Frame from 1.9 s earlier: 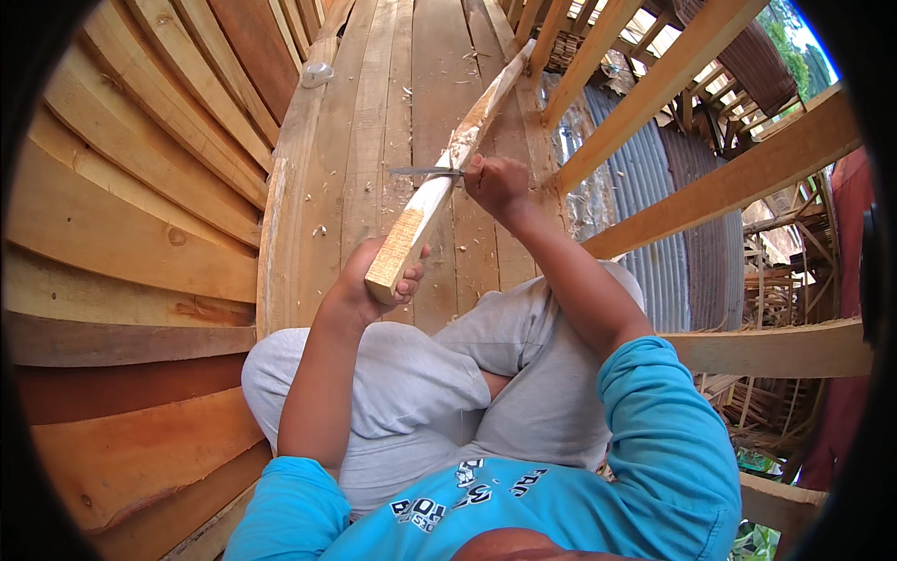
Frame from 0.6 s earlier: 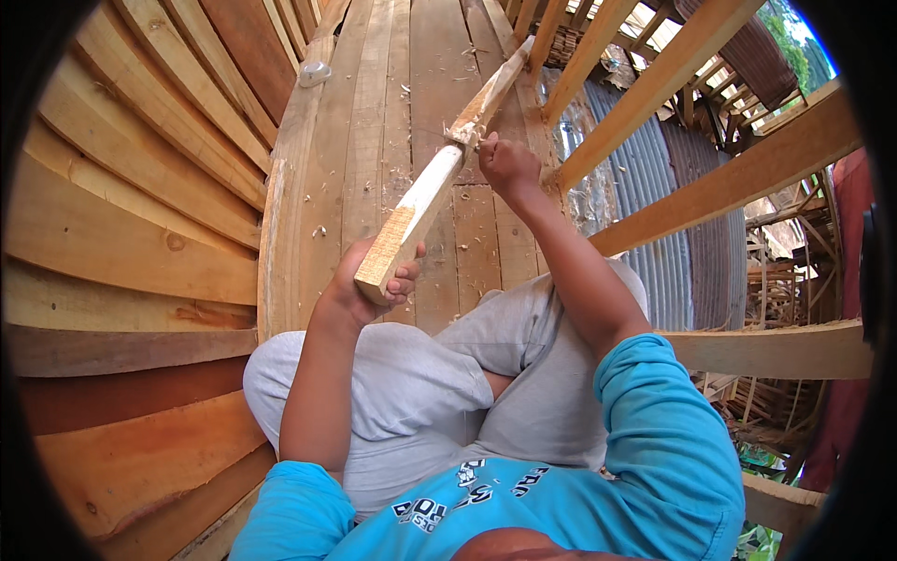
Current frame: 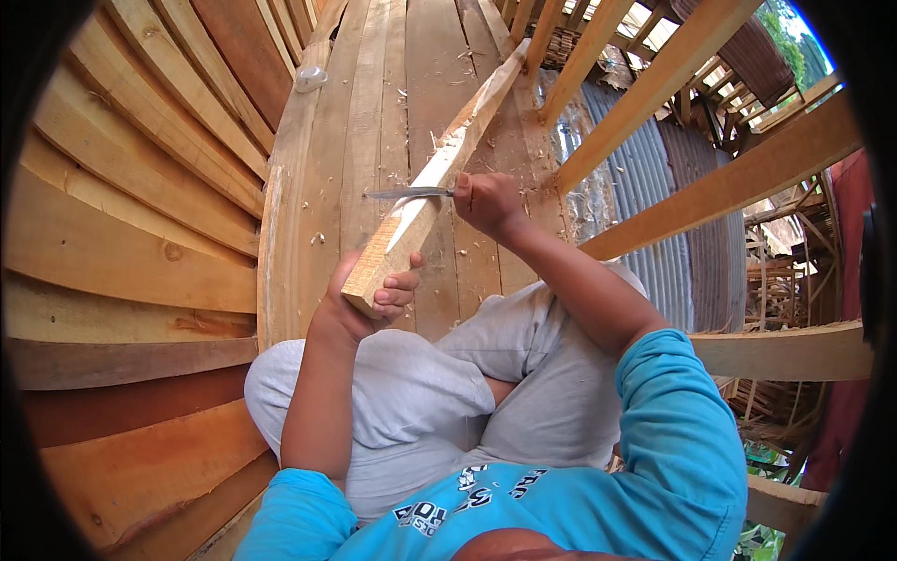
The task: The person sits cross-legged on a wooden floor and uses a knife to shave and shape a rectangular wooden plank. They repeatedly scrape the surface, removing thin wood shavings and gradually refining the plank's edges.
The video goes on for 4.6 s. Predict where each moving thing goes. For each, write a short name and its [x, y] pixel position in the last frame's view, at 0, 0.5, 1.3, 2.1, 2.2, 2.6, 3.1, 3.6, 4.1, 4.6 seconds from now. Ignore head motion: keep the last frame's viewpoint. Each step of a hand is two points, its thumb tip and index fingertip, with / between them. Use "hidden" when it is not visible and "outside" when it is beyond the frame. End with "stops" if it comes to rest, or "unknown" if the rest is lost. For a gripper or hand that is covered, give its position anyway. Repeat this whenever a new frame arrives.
long wooden plank: [435, 174] [435, 167] [426, 174] [443, 171] [443, 170] [453, 162] [474, 178] [444, 177] [444, 166] [443, 167]
knife: [428, 192] [408, 206] [402, 197] [451, 155] [452, 159] [450, 168] [478, 170] [435, 198] [450, 146] [469, 149]
left hand: [385, 246]/[413, 255] [373, 235]/[399, 237] [377, 239]/[410, 249] [391, 240]/[419, 252] [390, 232]/[418, 249] [391, 233]/[420, 251] [415, 234]/[441, 259] [396, 228]/[426, 253] [389, 216]/[422, 244] [385, 226]/[419, 250]
right hand: [475, 156]/[482, 182] [442, 173]/[455, 202] [454, 172]/[467, 199] [473, 147]/[483, 174] [475, 148]/[481, 175] [465, 163]/[476, 190] [491, 168]/[501, 189] [464, 193]/[477, 193] [459, 172]/[472, 179] [473, 161]/[485, 172]

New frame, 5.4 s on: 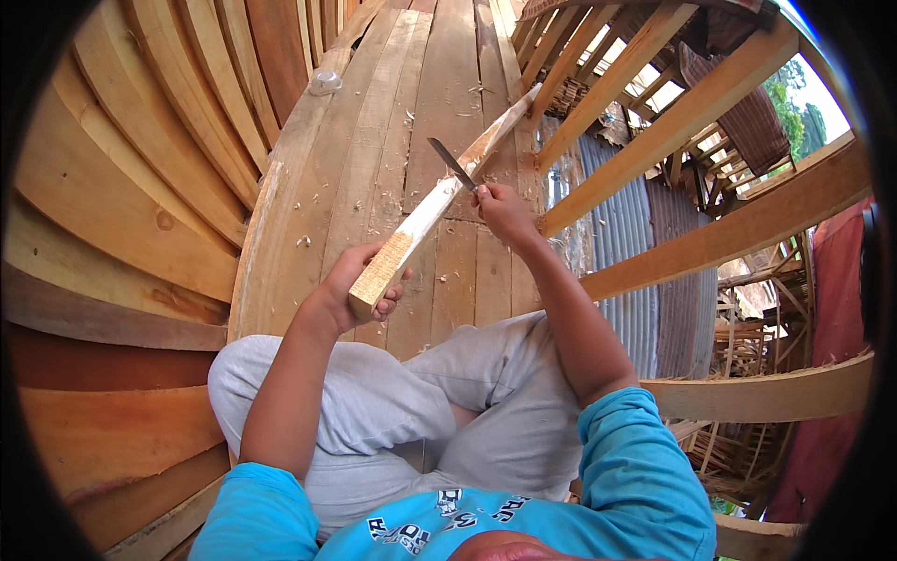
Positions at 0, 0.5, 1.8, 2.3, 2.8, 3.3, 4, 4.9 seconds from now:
knife: [461, 173] [442, 174] [439, 180] [468, 164] [536, 163] [505, 208] [482, 194] [381, 241]
left hand: [383, 239]/[407, 267] [382, 245]/[405, 261] [386, 243]/[406, 275] [383, 241]/[405, 271] [386, 243]/[406, 272] [382, 243]/[404, 266] [390, 244]/[410, 260] [402, 244]/[419, 262]
right hand: [479, 188]/[475, 205] [447, 184]/[463, 217] [446, 193]/[458, 214] [478, 165]/[497, 203] [528, 180]/[542, 200] [509, 220]/[511, 214] [487, 229]/[481, 204] [414, 261]/[404, 255]

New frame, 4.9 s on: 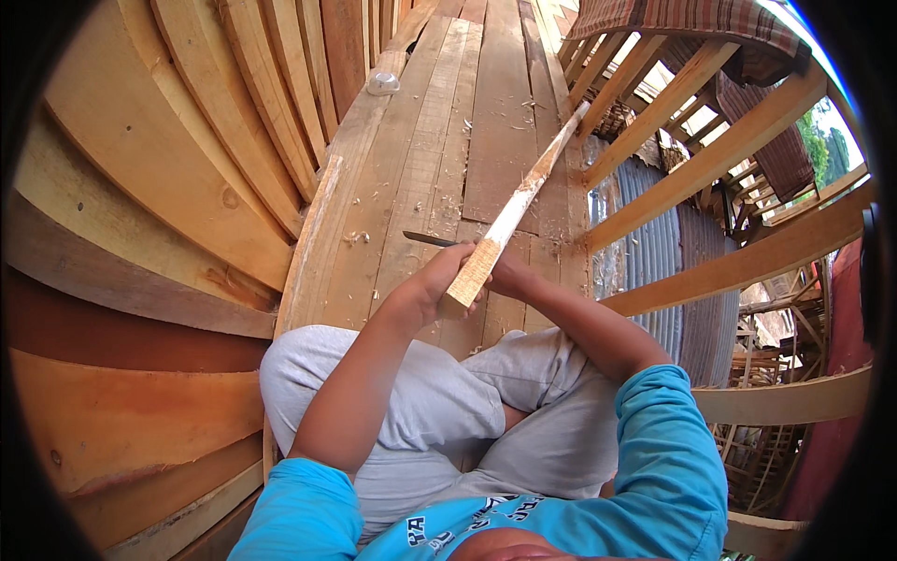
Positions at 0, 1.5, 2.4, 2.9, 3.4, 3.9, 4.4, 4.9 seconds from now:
knife: [446, 243] [530, 182] [528, 231] [549, 221] [556, 236] [521, 244] [543, 226] [549, 251]
right hand: [477, 265]/[467, 259] [510, 214]/[515, 195] [549, 255]/[533, 232] [564, 251]/[564, 250] [557, 265]/[559, 262] [541, 272]/[540, 265] [550, 256]/[554, 249] [554, 286]/[554, 283]

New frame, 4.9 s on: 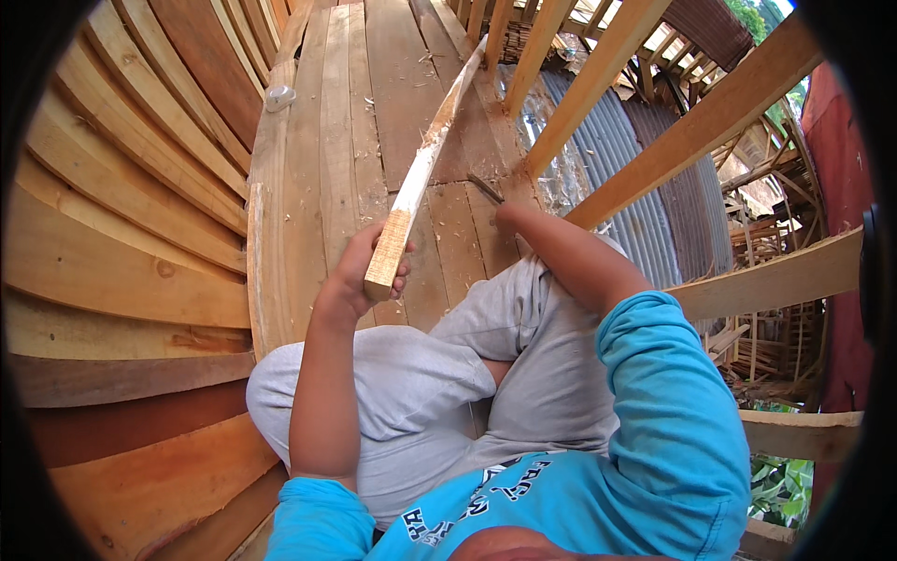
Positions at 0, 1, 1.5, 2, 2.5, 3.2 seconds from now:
long wooden plank: [423, 165] [432, 159] [430, 159] [432, 156] [450, 146] [439, 153]
knife: [489, 192] [491, 162] [464, 146] [484, 128] [484, 129] [506, 107]
right hand: [506, 224]/[506, 222] [505, 193]/[508, 189] [486, 169]/[479, 143] [494, 157]/[490, 135] [492, 155]/[493, 136] [514, 142]/[506, 115]

